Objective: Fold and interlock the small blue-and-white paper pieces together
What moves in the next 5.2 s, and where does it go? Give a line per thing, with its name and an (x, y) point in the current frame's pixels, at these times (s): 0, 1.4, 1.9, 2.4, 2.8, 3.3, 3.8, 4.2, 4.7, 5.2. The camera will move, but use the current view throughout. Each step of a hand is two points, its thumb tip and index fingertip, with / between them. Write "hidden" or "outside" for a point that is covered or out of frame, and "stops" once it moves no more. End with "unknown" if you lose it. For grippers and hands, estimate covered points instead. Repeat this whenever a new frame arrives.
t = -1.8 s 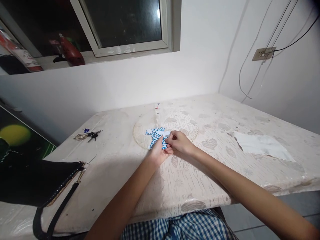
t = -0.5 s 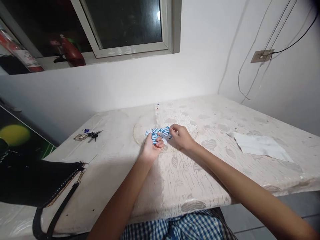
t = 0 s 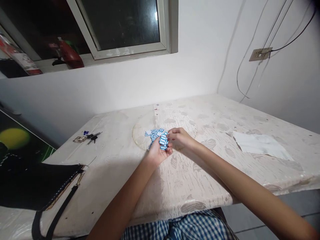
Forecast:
stack of blue-and-white paper pieces: (163, 142) (158, 141) (160, 143) (162, 142) (163, 141) (169, 135) (169, 139) (170, 139) (168, 141) (167, 141)
left hand: (165, 137)/(168, 137) (159, 133)/(162, 136) (160, 134)/(162, 135) (160, 134)/(164, 135) (162, 135)/(165, 134) (160, 132)/(165, 134) (166, 137)/(164, 135) (168, 135)/(168, 140) (168, 136)/(168, 142) (167, 141)/(167, 141)
right hand: (167, 136)/(169, 138) (169, 134)/(167, 132) (161, 150)/(157, 139) (163, 146)/(159, 138) (164, 145)/(156, 136) (170, 137)/(162, 132) (173, 144)/(165, 138) (173, 142)/(169, 138) (174, 142)/(168, 139) (172, 142)/(167, 140)

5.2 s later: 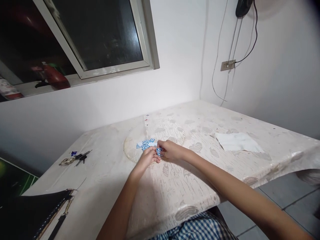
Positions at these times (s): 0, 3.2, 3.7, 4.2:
stack of blue-and-white paper pieces: (158, 152) (157, 153) (158, 144) (152, 147)
right hand: (163, 152)/(158, 151) (162, 154)/(157, 153) (159, 145)/(158, 145) (157, 142)/(157, 139)

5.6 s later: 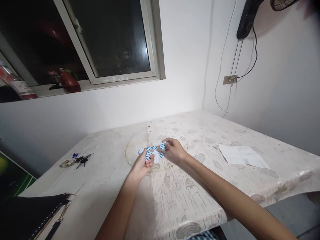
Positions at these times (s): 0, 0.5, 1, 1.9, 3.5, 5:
stack of blue-and-white paper pieces: (149, 155) (158, 160) (157, 162) (156, 161) (160, 156) (155, 155)
left hand: (149, 148)/(152, 152) (159, 152)/(163, 153) (161, 154)/(161, 155) unknown
right hand: (165, 144)/(161, 143) (160, 152)/(158, 152) (160, 157)/(157, 157) (157, 169)/(157, 163) (160, 151)/(161, 152) (158, 152)/(153, 143)

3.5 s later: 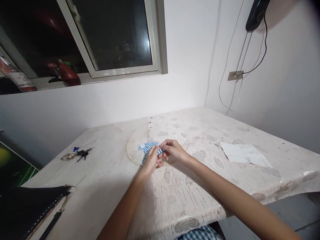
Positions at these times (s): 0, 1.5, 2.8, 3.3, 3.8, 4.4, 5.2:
stack of blue-and-white paper pieces: (159, 152) (155, 150) (163, 148) (143, 141) (149, 146) (157, 152) (147, 148)
left hand: (161, 145)/(160, 149) (155, 146)/(155, 150) (168, 150)/(168, 153) (148, 142)/(149, 142) (155, 146)/(155, 147) (156, 146)/(162, 151) (150, 147)/(147, 148)
right hand: (160, 147)/(161, 148) (158, 148)/(154, 139) (164, 149)/(159, 147) (161, 155)/(158, 153) (167, 144)/(162, 140) (161, 148)/(157, 149) (162, 151)/(160, 146)

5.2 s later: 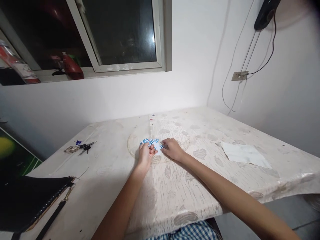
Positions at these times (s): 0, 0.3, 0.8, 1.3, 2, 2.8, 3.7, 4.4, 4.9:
stack of blue-and-white paper pieces: (149, 144) (147, 142) (149, 144) (157, 147) (161, 150) (144, 143) (157, 148) (162, 150) (162, 148)
left hand: (152, 143)/(149, 144) (151, 142)/(149, 143) (151, 143)/(149, 144) (160, 147)/(160, 145) (161, 144)/(166, 147) (147, 144)/(145, 141) (158, 144)/(161, 146) (162, 144)/(164, 146) (163, 146)/(164, 146)
right hand: (163, 148)/(162, 143) (163, 148)/(159, 143) (167, 141)/(165, 131) (165, 135)/(164, 133) (163, 145)/(159, 143) (159, 154)/(157, 147) (165, 139)/(163, 138) (163, 144)/(164, 144) (162, 145)/(164, 143)

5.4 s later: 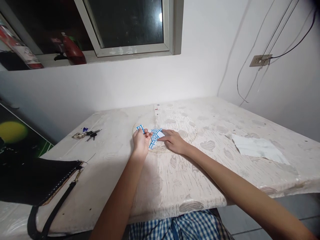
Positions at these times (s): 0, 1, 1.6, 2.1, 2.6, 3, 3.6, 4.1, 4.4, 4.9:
stack of blue-and-white paper pieces: (141, 129) (143, 130) (165, 138) (167, 139) (168, 134) (169, 137) (205, 128) (205, 130) stops
left hand: (142, 129)/(142, 129) (144, 129)/(144, 129) (164, 132)/(169, 137) (168, 132)/(170, 137) unknown
right hand: (167, 140)/(158, 140) (165, 139)/(160, 138) (169, 132)/(167, 130) (169, 135)/(164, 134) (170, 135)/(166, 126) (174, 142)/(165, 137) (208, 128)/(202, 125) (190, 128)/(184, 125) (159, 139)/(157, 136) (162, 140)/(160, 139)

